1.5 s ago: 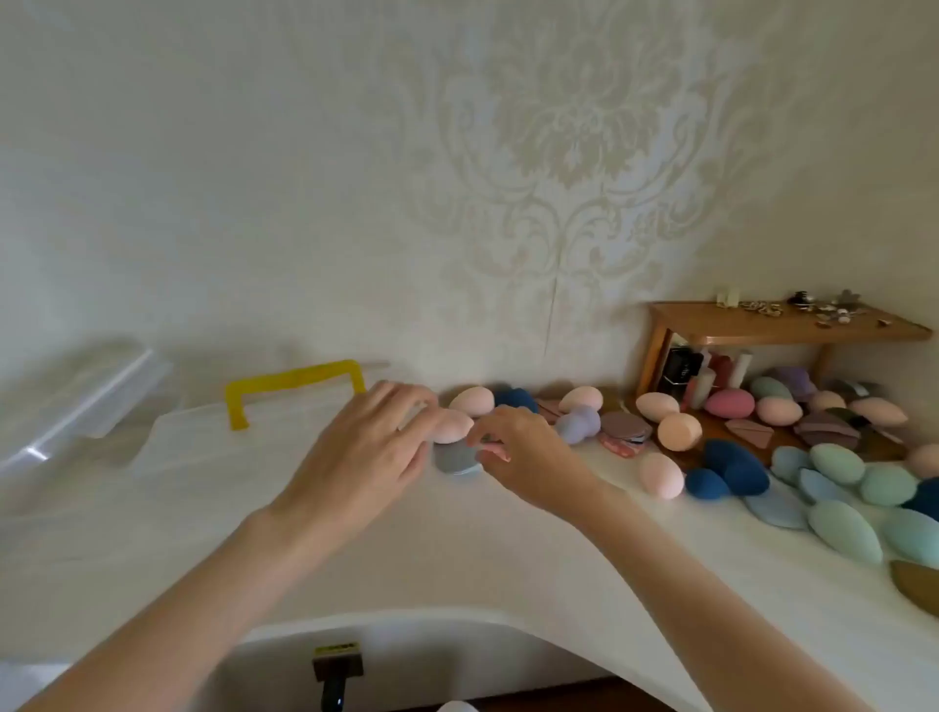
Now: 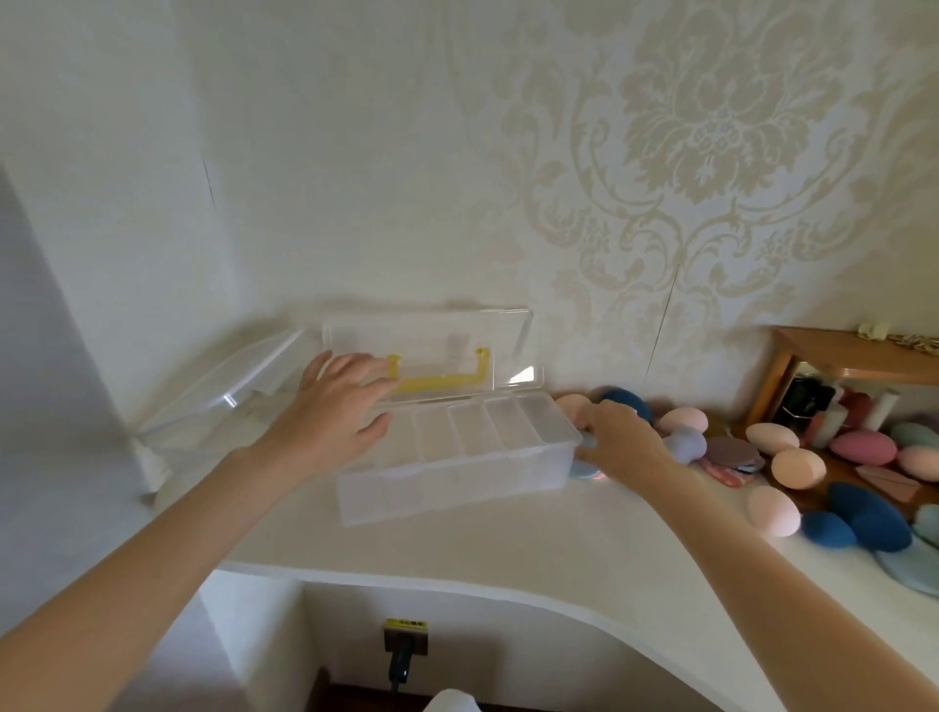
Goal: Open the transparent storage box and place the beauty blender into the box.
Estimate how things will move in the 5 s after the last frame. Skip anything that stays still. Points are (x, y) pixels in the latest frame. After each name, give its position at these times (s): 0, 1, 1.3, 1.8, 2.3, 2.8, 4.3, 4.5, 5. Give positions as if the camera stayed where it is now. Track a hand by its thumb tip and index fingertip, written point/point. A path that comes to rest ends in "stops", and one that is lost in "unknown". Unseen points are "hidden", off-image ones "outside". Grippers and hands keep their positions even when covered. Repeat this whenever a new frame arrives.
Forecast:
transparent storage box with yellow handle: (452, 448) (438, 458) (446, 450) (449, 454) (447, 452) (445, 449) (442, 452) (442, 451) (521, 455)
coral pink flat puff: hidden (583, 467) (583, 467) (584, 464) (579, 351) hidden (345, 492) (345, 492) (430, 489)
left hand: (389, 422)/(386, 409) (366, 460)/(356, 459) (343, 459)/(349, 425) (339, 451)/(355, 409) (352, 459)/(354, 438) (348, 452)/(350, 447) (350, 466)/(349, 444) (348, 465)/(351, 452) (435, 463)/(432, 446)
right hand: (577, 440)/(577, 423) (384, 425)/(359, 435) (582, 364)/(563, 366) (569, 468)/(592, 476) (600, 321)/(604, 330) (358, 424)/(358, 414) (572, 454)/(550, 410) (572, 450)/(562, 428) (580, 343)/(586, 332)

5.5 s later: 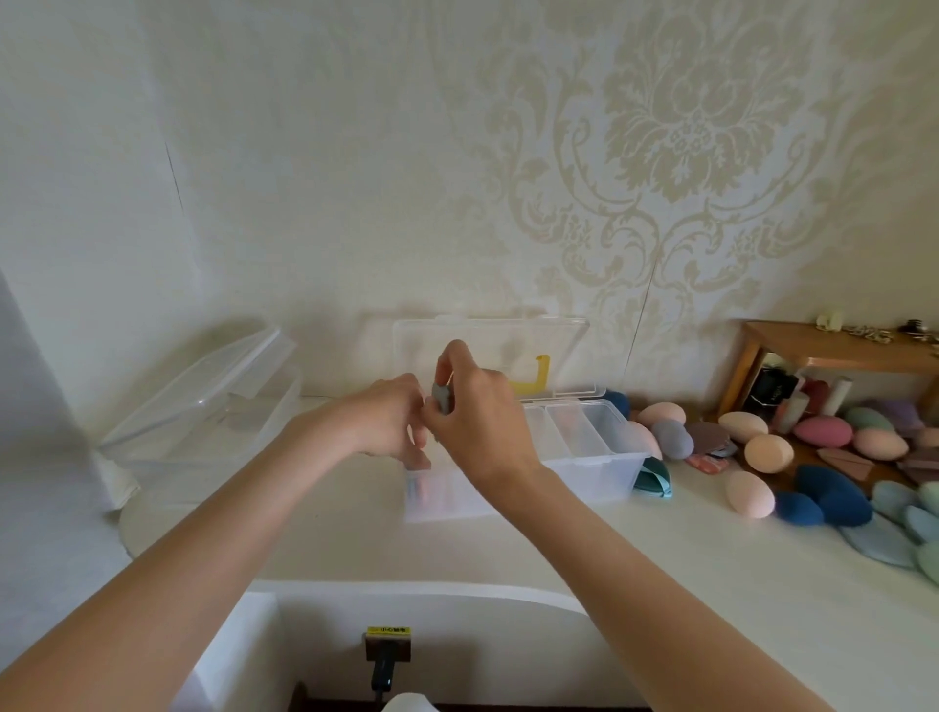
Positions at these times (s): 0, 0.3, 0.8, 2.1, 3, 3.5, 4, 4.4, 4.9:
coral pink flat puff: (424, 486) (426, 463) stops
gray-green flat puff: (442, 396) (443, 415) (444, 447) stops
dark teal flat puff: (653, 476) (653, 476) (653, 476) (456, 472) hidden hidden (449, 467) (449, 460) (449, 459)
light blue flat puff: hidden hidden hidden (653, 479) (651, 483) (511, 414) (462, 460) (466, 459) (471, 458)
left hand: (427, 465)/(420, 444) (431, 465)/(424, 445) (459, 428)/(463, 410) (427, 448)/(452, 421) (468, 456)/(472, 460) (454, 451)/(470, 456) (447, 460)/(458, 452) (447, 444)/(466, 425) (469, 460)/(466, 457)
right hand: (433, 394)/(438, 374) (431, 423)/(430, 435) (630, 363)/(613, 369) (458, 421)/(450, 414) (643, 472)/(654, 455) (512, 396)/(511, 383) (461, 420)/(468, 417) (465, 428)/(459, 432) (647, 369)/(641, 381)

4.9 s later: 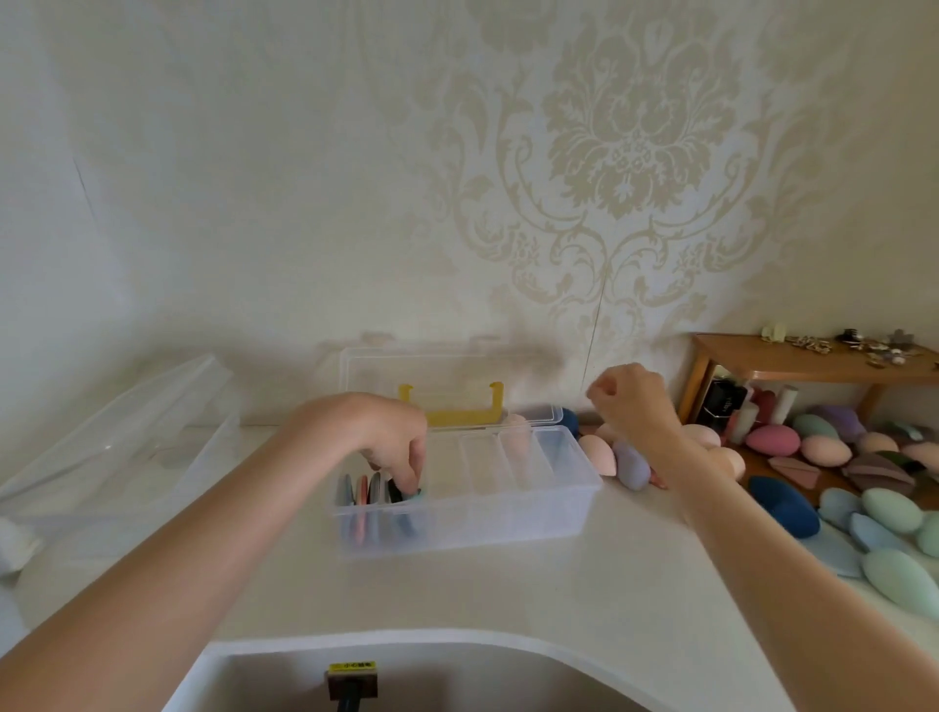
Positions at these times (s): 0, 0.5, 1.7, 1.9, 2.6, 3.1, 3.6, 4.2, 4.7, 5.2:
transparent storage box with yellow handle: (465, 484) (465, 484) (465, 484) (465, 484) (465, 484) (465, 484) (477, 491) (502, 499) stops
dark teal flat puff: (396, 492) (394, 492) hidden hidden (426, 488) stops
dusty rose flat puff: hidden (589, 428) (415, 475) (414, 471) (451, 487) stops
dark green flat puff: hidden hidden hidden hidden hidden hidden (601, 388) (471, 444) (472, 452) (475, 459)
left hand: (418, 492)/(417, 487) (421, 491)/(416, 487) (401, 492)/(403, 482) (399, 491)/(399, 474) (448, 437)/(459, 428) (434, 480)/(438, 446) (467, 479)/(484, 444) (440, 486)/(444, 469) (454, 497)/(455, 480) (462, 484)/(456, 475)
right hand: (600, 387)/(596, 398) (588, 422)/(593, 423) (411, 452)/(417, 445) (404, 461)/(411, 461) (596, 384)/(573, 385) (568, 442)/(564, 427) (606, 385)/(612, 391) (478, 410)/(477, 407) (471, 429)/(474, 421) (475, 435)/(476, 425)

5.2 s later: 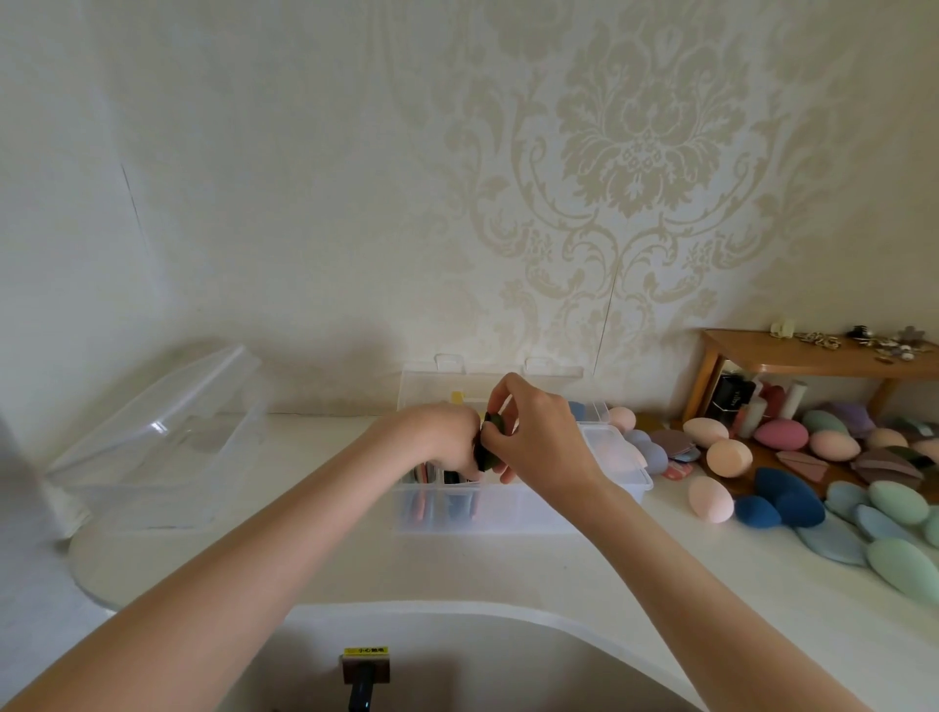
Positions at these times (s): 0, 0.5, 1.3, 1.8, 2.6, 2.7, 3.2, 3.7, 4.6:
dark green flat puff: (489, 443) (499, 434) (482, 467) stops
mauve flat puff: (673, 443) (673, 443) (673, 441) (673, 440) (494, 462) stops
slate blue flat puff: hidden hidden hidden hidden (680, 448) (680, 448) (680, 448) (679, 444) (510, 453)
left hand: (476, 468)/(470, 461) (469, 465)/(471, 470) (503, 443)/(503, 442) (496, 470)/(494, 467) (486, 453)/(473, 458) (494, 450)/(475, 458) (509, 468)/(504, 458) (497, 451)/(502, 449) (492, 449)/(487, 451)
right hand: (490, 421)/(490, 411) (482, 437)/(488, 417) (590, 383)/(562, 387) (677, 445)/(667, 438) (497, 427)/(498, 433) (500, 428)/(493, 440) (682, 424)/(662, 427) (681, 446)/(666, 432) (499, 431)/(502, 419)

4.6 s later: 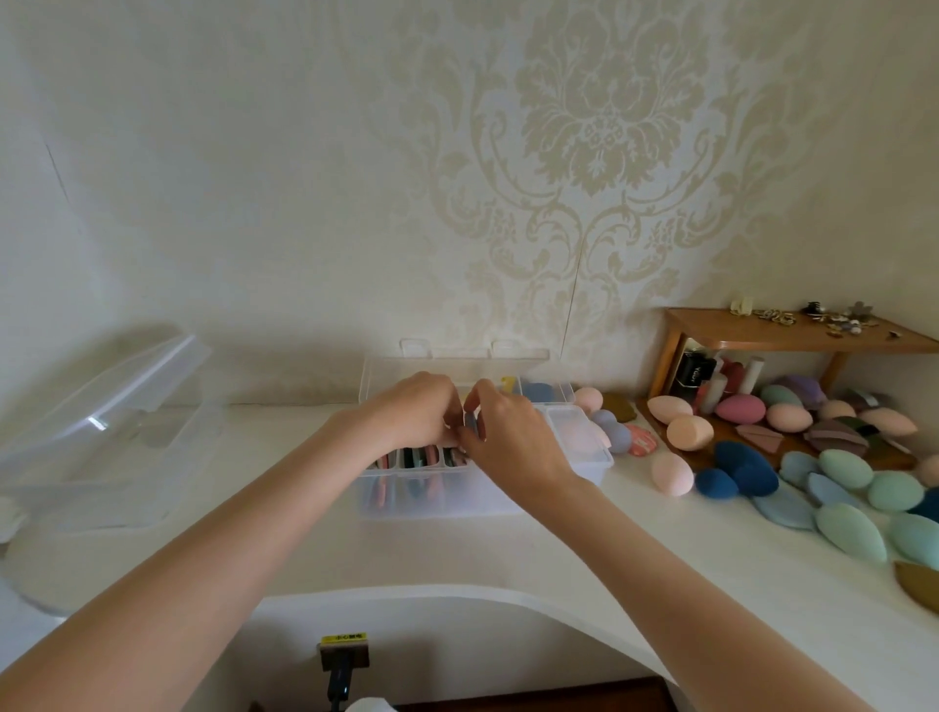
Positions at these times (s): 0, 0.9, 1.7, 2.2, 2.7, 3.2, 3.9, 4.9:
pink flat puff with ribbon: (640, 440) (640, 440) (569, 368) (488, 449) (488, 453) (493, 461) hidden hidden
olive brown flat puff: (619, 407) (619, 407) (619, 407) (619, 407) (619, 407) (627, 366) hidden (581, 463)
pale blue teardrop flat puff: (785, 508) (785, 508) (785, 508) (785, 508) (785, 508) (785, 508) (785, 508) (795, 458)
left hand: (458, 433)/(454, 435) (488, 416)/(494, 416) (480, 420)/(493, 412) (480, 418)/(490, 412) (500, 431)/(498, 437) (504, 438)/(499, 446) (568, 430)/(562, 432) (579, 444)/(585, 442)
right hand: (464, 415)/(468, 403) (592, 364)/(574, 363) (570, 344)/(571, 332) (496, 418)/(486, 416) (621, 377)/(621, 386) (636, 361)/(636, 359) (578, 426)/(573, 430) (814, 450)/(806, 428)

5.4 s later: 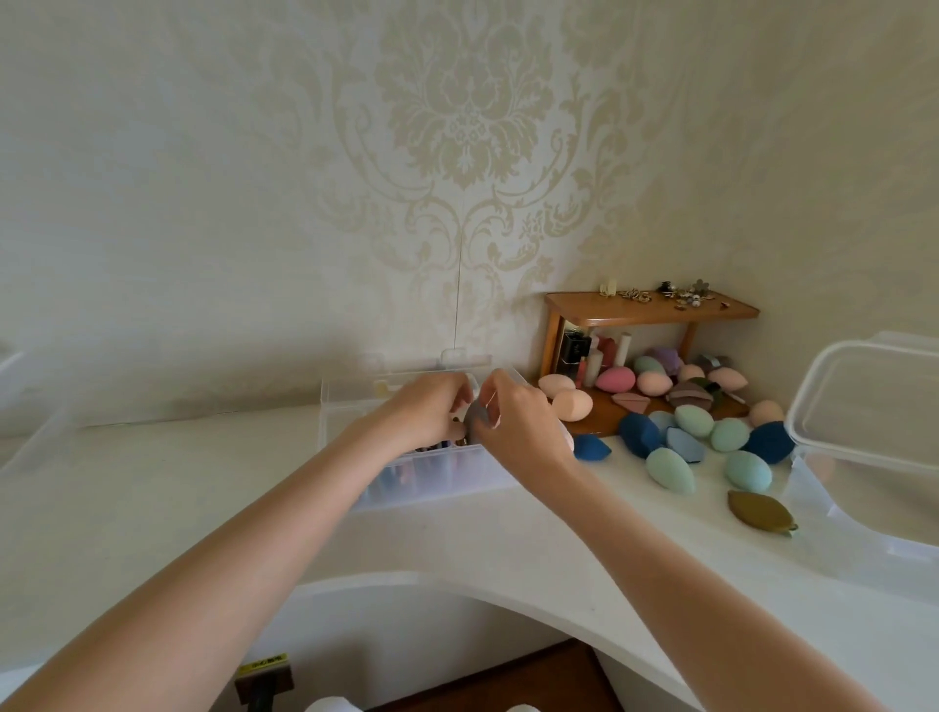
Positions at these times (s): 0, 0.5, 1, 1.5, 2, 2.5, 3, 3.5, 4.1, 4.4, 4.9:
dusty pink teardrop flat puff: (631, 402) (631, 402) (628, 395) (495, 382) (463, 415) hidden hidden hidden hidden hidden hidden
left hand: (460, 425)/(470, 407) (467, 420)/(470, 412) (470, 437)/(468, 419) (466, 430)/(470, 406) (461, 427)/(468, 412) (466, 414)/(468, 400) (458, 384)/(472, 379) (476, 422)/(455, 410) (471, 405)/(442, 409) (466, 412)/(445, 421) (466, 418)/(473, 420)
right hand: (480, 399)/(485, 395) (625, 356)/(619, 363) (625, 388)/(633, 383) (507, 363)/(496, 368) (465, 400)/(468, 397) (467, 421)/(466, 406) (521, 374)/(500, 390) (459, 415)/(485, 420) (474, 421)/(476, 405) (474, 416)/(474, 400) (494, 411)/(480, 420)

